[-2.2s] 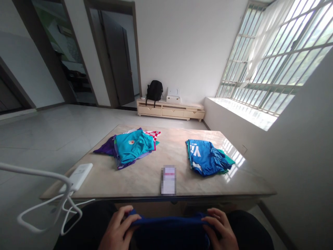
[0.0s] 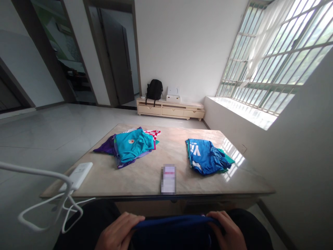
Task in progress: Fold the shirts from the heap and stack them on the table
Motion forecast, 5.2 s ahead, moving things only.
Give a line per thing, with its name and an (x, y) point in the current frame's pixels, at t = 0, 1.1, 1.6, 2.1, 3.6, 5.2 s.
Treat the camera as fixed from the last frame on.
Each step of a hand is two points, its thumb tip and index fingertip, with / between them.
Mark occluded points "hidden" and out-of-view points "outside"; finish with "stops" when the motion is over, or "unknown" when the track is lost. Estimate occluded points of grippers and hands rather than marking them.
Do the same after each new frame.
navy blue polo shirt: (174, 231) (179, 230) (181, 229) (184, 229) (202, 150) (205, 157)
turquoise shirt: (133, 144) (133, 144) (133, 144) (133, 144) (133, 144) (169, 236)
right hand: (209, 221)/(207, 219) (214, 219)/(213, 216) (217, 218)/(215, 215) (221, 215)/(219, 212) (196, 160)/(194, 160) (166, 226)/(164, 226)

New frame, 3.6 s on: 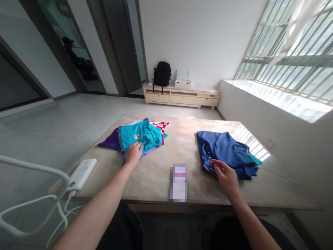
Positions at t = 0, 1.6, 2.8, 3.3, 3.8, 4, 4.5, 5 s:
navy blue polo shirt: (225, 153) (231, 164) stops
turquoise shirt: (139, 137) outside outside (184, 248) (190, 248) (189, 243) (187, 235) (185, 236)
left hand: (144, 147)/(142, 144) (186, 238)/outside (184, 241)/(185, 244) (186, 240)/(190, 241) unknown
right hand: (215, 164)/(212, 162) outside/(176, 245) (189, 229)/(185, 236) (184, 243)/(182, 233) (199, 225)/(195, 225) (200, 222)/(198, 223) (205, 214)/(205, 213) (209, 219)/(208, 214)

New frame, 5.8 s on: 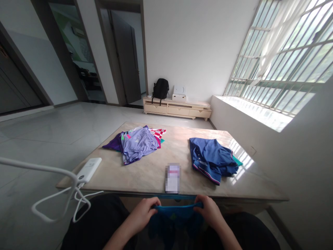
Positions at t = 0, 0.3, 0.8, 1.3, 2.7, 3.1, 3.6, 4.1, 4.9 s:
turquoise shirt: (176, 223) (177, 222) (176, 218) (176, 217) (176, 220) (171, 219) (172, 218) (172, 216) (168, 221)
left hand: (155, 211)/(160, 211) (154, 217)/(156, 215) (158, 203)/(160, 196) (155, 201)/(159, 196) (159, 212)/(160, 209) (152, 204)/(154, 197) (149, 198)/(152, 199) (152, 191)/(151, 190) (148, 191)/(146, 186)
right hand: (198, 209)/(196, 206) (196, 208)/(195, 203) (195, 203)/(195, 202) (195, 199)/(195, 198) (192, 199)/(193, 196) (193, 199)/(194, 198) (196, 197)/(196, 196) (195, 198)/(195, 194) (192, 217)/(189, 215)

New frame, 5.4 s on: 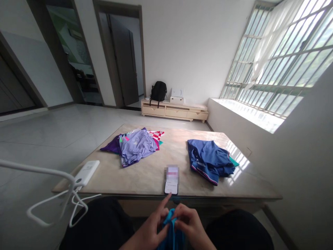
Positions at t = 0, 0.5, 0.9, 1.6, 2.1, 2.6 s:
turquoise shirt: (172, 231) (172, 243) (171, 245) (171, 240) (170, 233) (174, 235)
left hand: (172, 225)/(170, 194) (170, 238)/(173, 197) (165, 248)/(175, 203) (165, 243)/(181, 212) (166, 218)/(171, 215) (169, 231)/(177, 225)
right hand: (173, 224)/(172, 222) (171, 228)/(172, 220) (173, 235)/(170, 231) (170, 245)/(166, 228) (173, 222)/(170, 223) (176, 229)/(170, 226)

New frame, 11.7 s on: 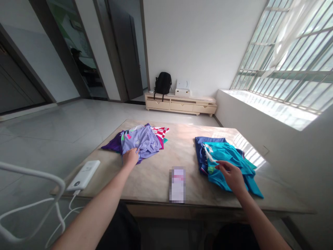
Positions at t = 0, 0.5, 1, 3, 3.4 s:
turquoise shirt: (230, 164) (235, 172) stops
lavender shirt: (140, 142) (142, 191) outside outside outside
left hand: (141, 150)/(139, 149) (149, 170)/(148, 170) outside outside/(162, 246) (150, 238)/(158, 235)
right hand: (219, 165)/(216, 163) (195, 192)/(192, 177) outside (204, 224)/(202, 220) (206, 220)/(208, 224)

